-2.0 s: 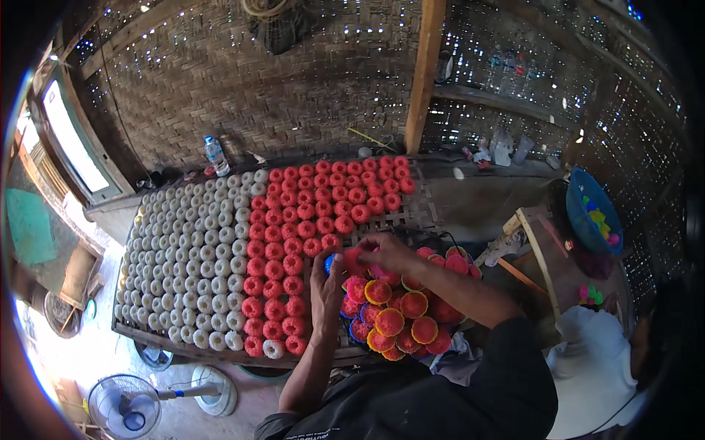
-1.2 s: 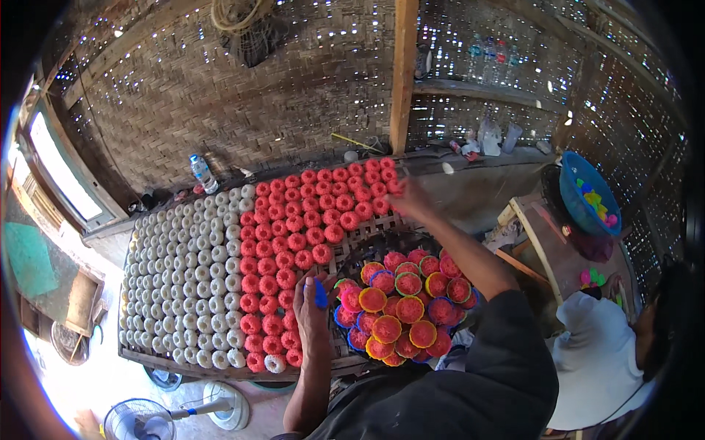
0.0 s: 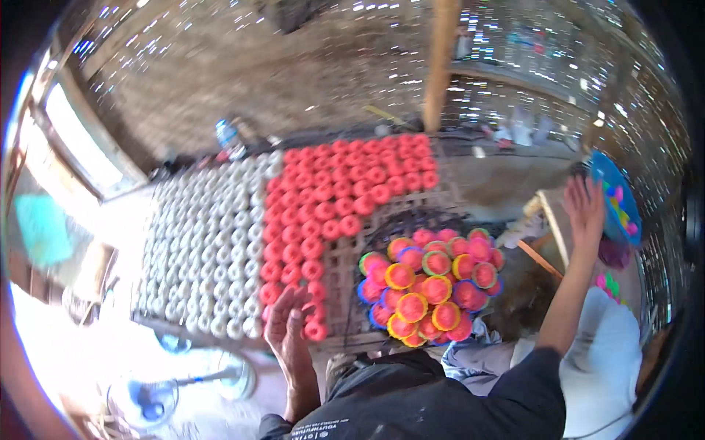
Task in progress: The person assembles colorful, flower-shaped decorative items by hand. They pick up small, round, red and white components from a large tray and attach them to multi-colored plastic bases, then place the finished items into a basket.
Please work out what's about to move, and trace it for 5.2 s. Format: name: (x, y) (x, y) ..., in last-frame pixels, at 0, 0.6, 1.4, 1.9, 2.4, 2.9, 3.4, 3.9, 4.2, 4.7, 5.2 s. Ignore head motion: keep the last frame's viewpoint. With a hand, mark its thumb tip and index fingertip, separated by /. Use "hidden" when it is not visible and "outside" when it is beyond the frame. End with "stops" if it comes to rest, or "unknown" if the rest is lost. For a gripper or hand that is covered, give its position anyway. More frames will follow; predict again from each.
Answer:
large woven bamboo tray: (281, 242) (281, 242) (266, 247) (263, 242) (268, 246) (282, 243) (285, 247) (285, 245) (288, 242) (318, 228) (326, 224)
left hand: (293, 310)/(288, 291) (213, 351)/(211, 347) (213, 331)/(216, 328) (214, 327)/(219, 323) (211, 327)/(215, 326) (212, 331)/(212, 317) (208, 329)/(213, 319) (208, 330)/(211, 319) (230, 353)/(234, 340) (337, 368)/(329, 354) (336, 351)/(344, 345)
right hand: (601, 186)/(587, 180) (510, 309)/(498, 304) unknown

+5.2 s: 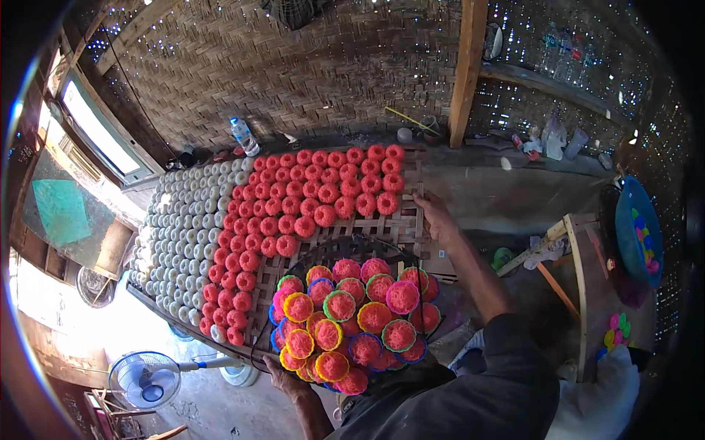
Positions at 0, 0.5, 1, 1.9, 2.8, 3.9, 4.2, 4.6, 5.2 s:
large woven bamboo tray: (253, 236) (250, 235) (243, 236) (239, 243) stops
black wire basket of colorful molds: (350, 315) (350, 315) (350, 315) (350, 315) (350, 315) (350, 315) (324, 310) (330, 325) (330, 342)
left hand: (263, 357)/(277, 354) (261, 350)/(274, 347) (258, 343)/(269, 338) (259, 338)/(273, 335) (279, 348)/(282, 346) (260, 350)/(261, 333) (366, 364)/(364, 342) (280, 319)/(270, 301) (290, 315)/(284, 295)
right hand: (414, 193)/(409, 194) (403, 185)/(398, 183) (388, 185)/(383, 185) (383, 184)/(380, 186) (451, 309)/(453, 294) (444, 283)/(426, 251) (352, 310)/(341, 280) (372, 273)/(353, 253) (368, 189)/(351, 192)

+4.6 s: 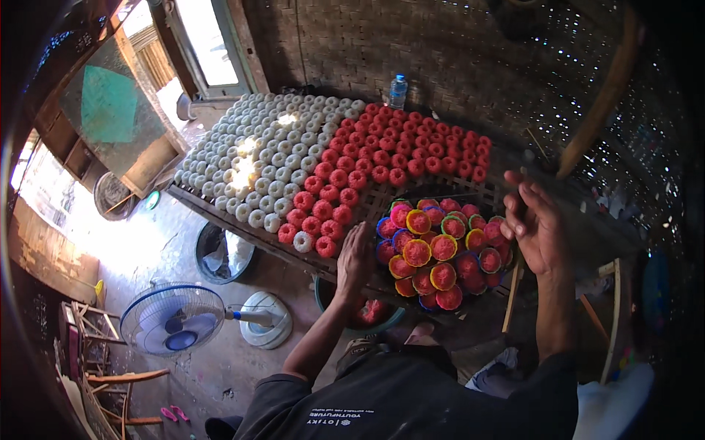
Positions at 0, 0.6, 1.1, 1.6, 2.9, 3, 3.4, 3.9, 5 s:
black wire basket of colorful molds: (443, 249) (463, 247) (490, 232) (514, 238) (508, 240) stops
left hand: (371, 247)/(369, 226) (379, 247)/(381, 226) (381, 247)/(381, 231) (378, 248)/(379, 230) (376, 250)/(372, 236) (375, 250)/(373, 236) (379, 252)/(378, 234) (486, 266)/(486, 224) (405, 250)/(406, 240)
right hand: (527, 186)/(511, 175) (556, 128)/(540, 130) (583, 122)/(572, 124) (588, 138)/(580, 138) (575, 173)/(572, 175) (574, 177)/(571, 179) (550, 203)/(548, 194) (521, 234)/(517, 220) (521, 287)/(539, 273)

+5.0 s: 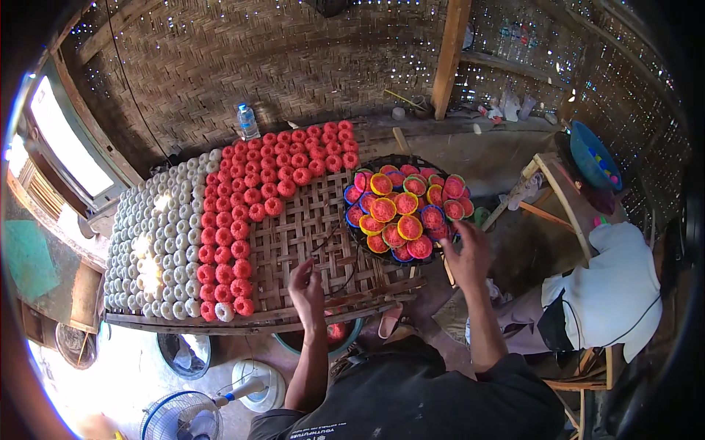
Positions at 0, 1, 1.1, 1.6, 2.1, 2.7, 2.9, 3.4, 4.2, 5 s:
yellow plastic mold stack: (410, 227) (380, 239) (334, 275) (293, 289) (256, 308) (244, 300) (262, 285) (286, 263) (268, 243) (278, 244)
red flower-shaped piece: hidden hidden hidden (304, 276) (263, 225) (258, 224) stops
red flower-shaped piece: hidden hidden hidden hidden hidden hidden hidden hidden (289, 215) (288, 200)
left hand: (316, 270)/(313, 260) (333, 286)/(309, 269) (334, 283)/(310, 265) (298, 278)/(290, 276) (263, 302)/(259, 293) (250, 295)/(252, 288) (268, 281)/(273, 274) (280, 250)/(292, 245) (275, 233)/(275, 232) (284, 234)/(284, 233)
right hand: (445, 242)/(456, 220) (395, 241)/(391, 231) (358, 272)/(351, 263) (314, 272)/(310, 267) (267, 220)/(272, 213) (330, 204)/(341, 195) (385, 208)/(396, 200) (294, 257)/(298, 245) (299, 211)/(302, 204) (379, 190)/(376, 167)

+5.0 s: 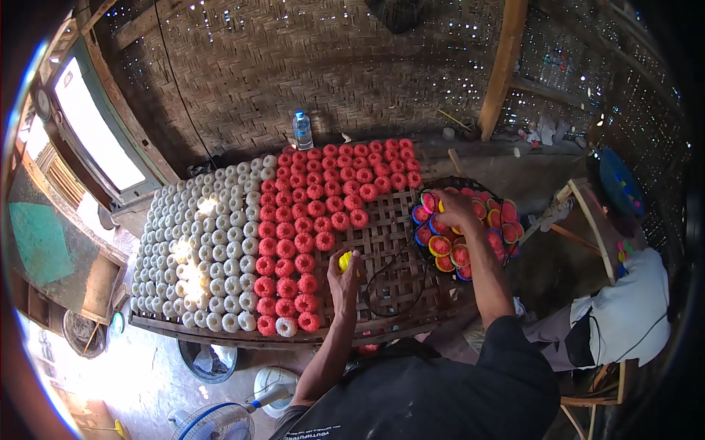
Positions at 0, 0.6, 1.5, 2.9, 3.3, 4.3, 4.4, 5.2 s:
yellow plastic mold stack: (347, 261) (350, 260) (328, 255) (309, 269) (304, 270) (351, 261) (342, 264) (314, 269)
red flower-shaped piece: hidden (359, 254) (347, 236) stops
red flower-shaped piece: hidden hidden hidden hidden hidden hidden (365, 267) (343, 256)
left hand: (357, 251)/(351, 249) (339, 246)/(353, 243) (334, 245)/(326, 244) (322, 261)/(307, 256) (316, 263)/(302, 258) (364, 256)/(353, 249) (357, 260)/(345, 252) (332, 266)/(313, 254)
right hand: (440, 213)/(438, 190) (354, 264)/(356, 246) (348, 232)/(354, 226) (333, 257)/(330, 253) (339, 251)/(347, 243) (377, 267)/(373, 258) (367, 271)/(362, 262) (344, 252)/(351, 241)

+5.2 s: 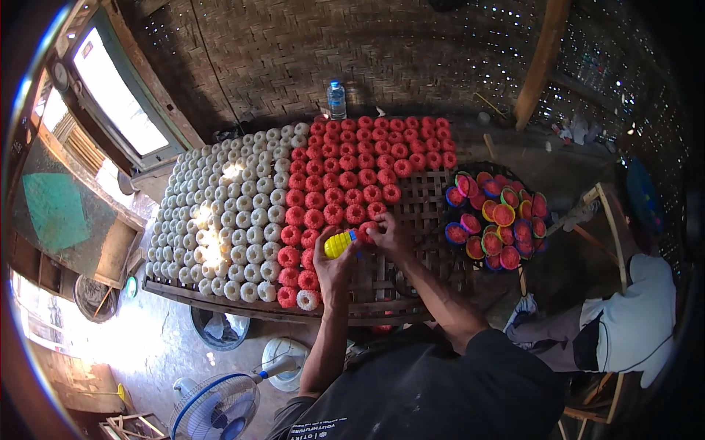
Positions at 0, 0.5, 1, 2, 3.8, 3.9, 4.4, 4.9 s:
yellow plastic mold stack: (338, 244) (379, 277) (499, 341) hidden hidden hidden hidden hidden
green plastic mold: hidden hidden hidden hidden (470, 325) (466, 332) (421, 343) (317, 317)
red flower-shaped piece: hidden hidden hidden hidden hidden hidden (435, 334) (352, 259)
left hand: (357, 242)/(338, 229) (403, 291)/(380, 251) (413, 311)/(417, 287) (419, 361)/(418, 357) (465, 328)/(456, 321) (473, 326)/(464, 321) (433, 333)/(420, 326) (320, 304)/(319, 296)
right hand: (369, 228)/(376, 217) (402, 268)/(384, 266) (514, 342)/(501, 331) (514, 302)/(516, 308) (469, 323)/(467, 320) (469, 336)/(468, 330) (445, 326)/(433, 324) (351, 257)/(356, 249)

